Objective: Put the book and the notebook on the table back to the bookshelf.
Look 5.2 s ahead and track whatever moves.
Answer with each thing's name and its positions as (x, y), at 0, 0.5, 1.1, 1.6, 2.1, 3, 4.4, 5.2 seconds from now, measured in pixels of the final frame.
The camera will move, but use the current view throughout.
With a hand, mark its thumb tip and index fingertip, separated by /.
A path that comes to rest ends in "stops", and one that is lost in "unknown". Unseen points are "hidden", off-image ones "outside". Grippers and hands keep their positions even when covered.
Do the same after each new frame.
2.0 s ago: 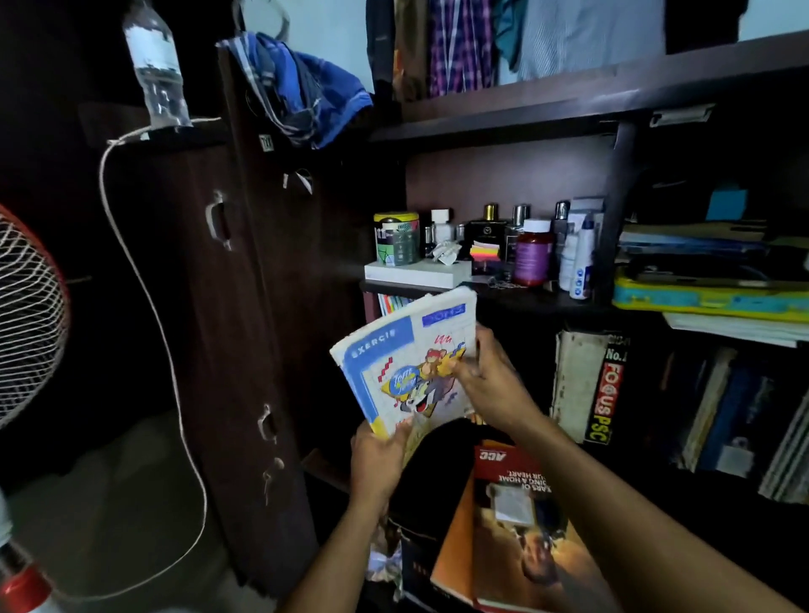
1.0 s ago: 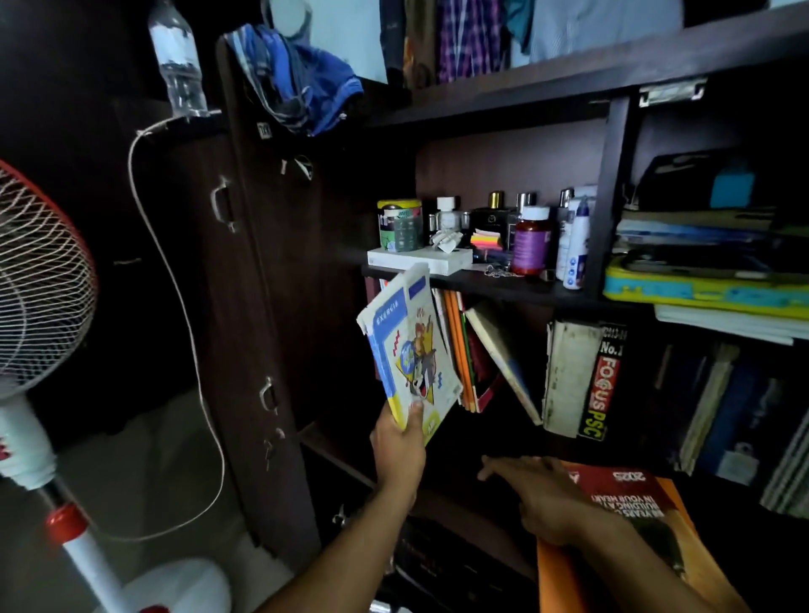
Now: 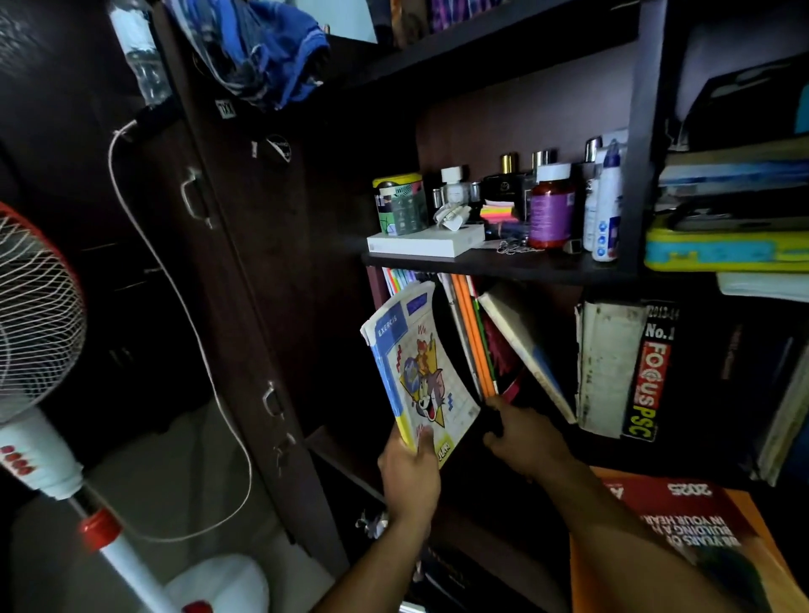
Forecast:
Tom and Jerry exercise book: (420, 373) (416, 375) (409, 380) (408, 386) (435, 387) (348, 360) (376, 351) (363, 342)
thin worn cream book: (528, 354) (528, 354) (528, 354) (528, 354) (551, 334) (520, 351) stops
left hand: (428, 422)/(420, 413) (429, 425)/(421, 415) (421, 425)/(410, 412) (422, 427)/(415, 415) (443, 437)/(436, 430) (352, 398)/(351, 396) (360, 391)/(360, 393) (370, 381)/(367, 394)
right hand: (480, 431)/(485, 396) (477, 402)/(489, 366) (471, 421)/(469, 375) (489, 407)/(499, 374) (498, 376)/(552, 333) (461, 430)/(463, 417) (410, 349)/(387, 312) (399, 381)/(407, 352)

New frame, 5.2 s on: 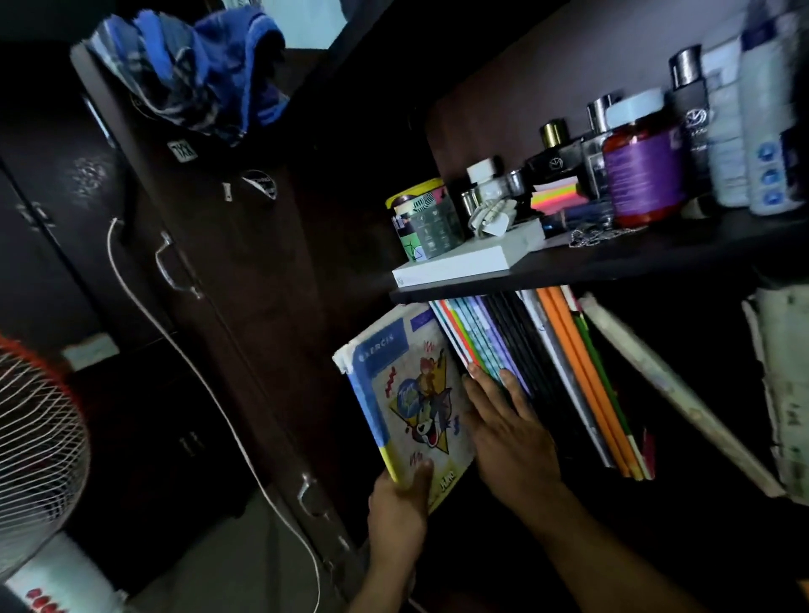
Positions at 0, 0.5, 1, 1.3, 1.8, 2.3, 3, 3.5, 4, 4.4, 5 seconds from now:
Tom and Jerry exercise book: (411, 402) (429, 376) (431, 363) (434, 354) (434, 353) (436, 354) (441, 357) (446, 353) (453, 357) (447, 356) (454, 355)
left hand: (429, 455)/(429, 472) (472, 422)/(450, 418) (452, 428)/(430, 388) (471, 433)/(432, 377) (471, 416)/(437, 370) (475, 420)/(448, 372) (470, 406)/(444, 370) (475, 393)/(451, 367) (472, 387)/(465, 395) (468, 391)/(453, 373) (466, 391)/(462, 387)
right hand: (469, 448)/(471, 406) (458, 443)/(460, 399) (464, 452)/(471, 402) (461, 446)/(465, 388) (461, 439)/(461, 386) (464, 443)/(460, 382) (468, 440)/(468, 389) (474, 435)/(472, 389) (464, 443)/(470, 385) stops

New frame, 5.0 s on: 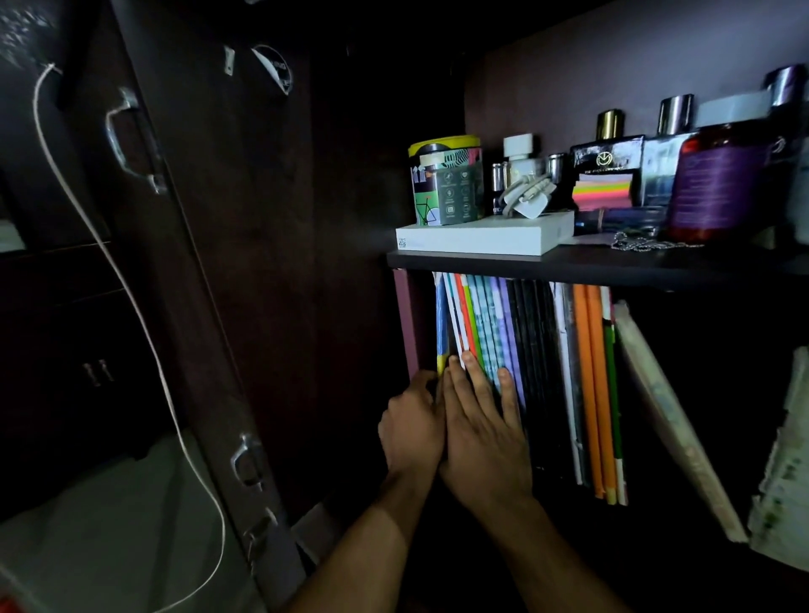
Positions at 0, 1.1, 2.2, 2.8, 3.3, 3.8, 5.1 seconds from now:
Tom and Jerry exercise book: (442, 336) (443, 362) stops
left hand: (443, 378)/(437, 371) outside outside outside unknown
right hand: (437, 428)/(453, 370) outside outside outside outside unknown

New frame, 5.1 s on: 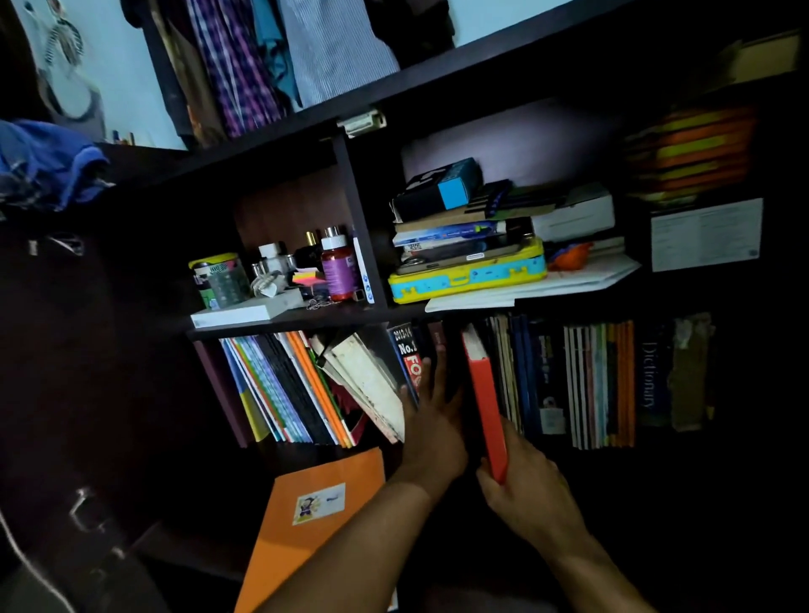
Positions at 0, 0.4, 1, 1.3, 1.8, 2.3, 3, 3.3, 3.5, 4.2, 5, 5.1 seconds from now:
red 2025 hardcover diary: (484, 402) (480, 400) (478, 388) (459, 394) (472, 395) (477, 371) stops
orange notebook with label: (310, 531) (310, 531) (310, 531) (310, 531) (310, 531) (310, 531) (326, 539) (302, 541) (304, 518) (272, 443) (285, 431) (280, 431)
Focus PSC book: (411, 367) (416, 382) (414, 372) (415, 377) (415, 382) (428, 379) stops
thin worn cream book: (354, 392) (354, 392) (354, 392) (354, 392) (354, 392) (354, 392) (354, 392) (354, 392) (354, 392) (353, 392) (371, 371) (374, 370)
left hand: (479, 426)/(473, 366) (472, 456)/(461, 404) (454, 442)/(461, 397) (441, 419)/(431, 393) (430, 383)/(408, 369) (455, 419)/(414, 368) (306, 526)/(269, 511) (263, 525)/(262, 517) (286, 524)/(274, 481) (275, 467)/(253, 457) (290, 467)/(271, 455) (286, 465)/(265, 454)
right hand: (478, 463)/(490, 408) (483, 458)/(485, 425) (449, 441)/(491, 416) (454, 451)/(480, 417) (472, 431)/(490, 436) (483, 441)/(475, 413) (366, 528)/(386, 505) (341, 531)/(358, 495) (340, 521)/(360, 495) (332, 437)/(348, 394) (341, 419)/(374, 370) (333, 416)/(376, 370)

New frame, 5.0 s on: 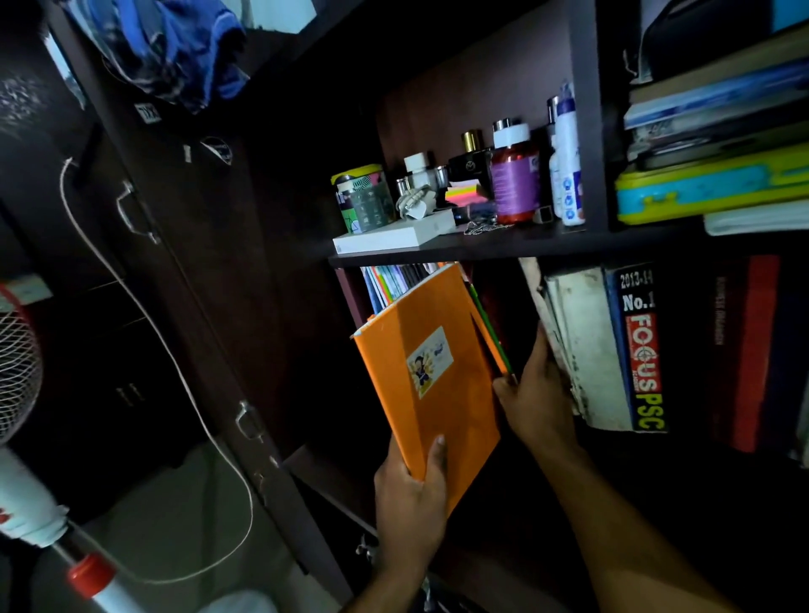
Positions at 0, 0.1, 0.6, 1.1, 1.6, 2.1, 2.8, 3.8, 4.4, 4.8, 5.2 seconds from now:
orange notebook with label: (432, 382) (426, 380) (436, 379) (433, 381) (454, 372) (477, 337) (464, 326) (457, 317) (469, 335) stops
thin worn cream book: (546, 322) (550, 321) (550, 322) (535, 326) (553, 312) (551, 313) (547, 312) (519, 344) stops
thick worn white book: (590, 350) (592, 349) (592, 350) (576, 347) (595, 350) (596, 350) (595, 349) (548, 333) stops
left hand: (441, 430)/(418, 410) (436, 427)/(412, 408) (448, 432)/(431, 415) (443, 429)/(418, 406) (455, 417)/(431, 391) (496, 392)/(472, 353) (495, 355)/(472, 348) (498, 397)/(486, 344) unknown
right hand: (496, 376)/(546, 321) (487, 371)/(549, 320) (514, 365)/(548, 311) (510, 383)/(535, 328) (515, 354)/(546, 319) (518, 367)/(540, 334) (489, 355)/(513, 364) (490, 388)/(489, 378) unknown

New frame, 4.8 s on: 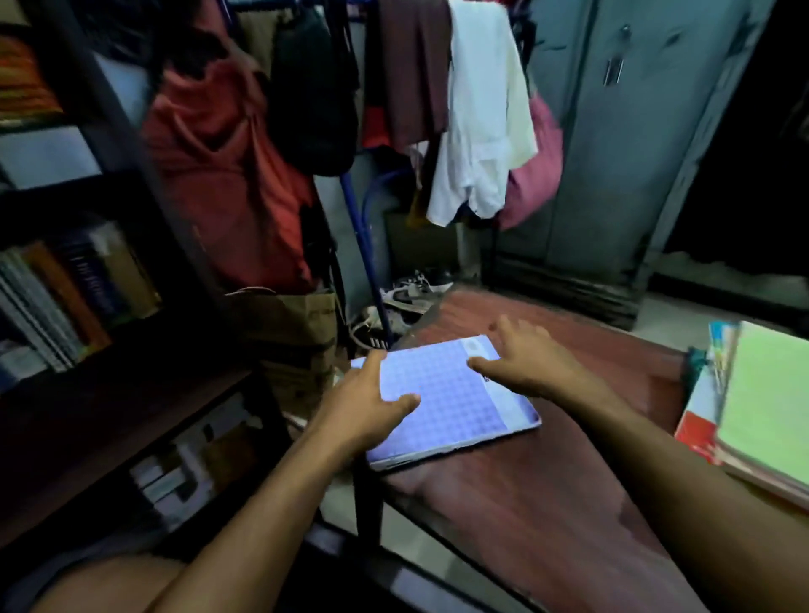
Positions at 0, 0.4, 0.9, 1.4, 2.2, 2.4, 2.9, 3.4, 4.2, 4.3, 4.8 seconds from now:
purple checked notebook: (442, 401) (422, 399) (299, 409) outside outside outside hidden outside outside outside outside
left hand: (416, 395)/(385, 352) (379, 402)/(354, 390) (232, 410)/(206, 408) outside outside outside unknown
right hand: (471, 359)/(490, 330) (450, 389)/(484, 364) (340, 350)/(363, 332) outside outside outside outside outside outside outside outside

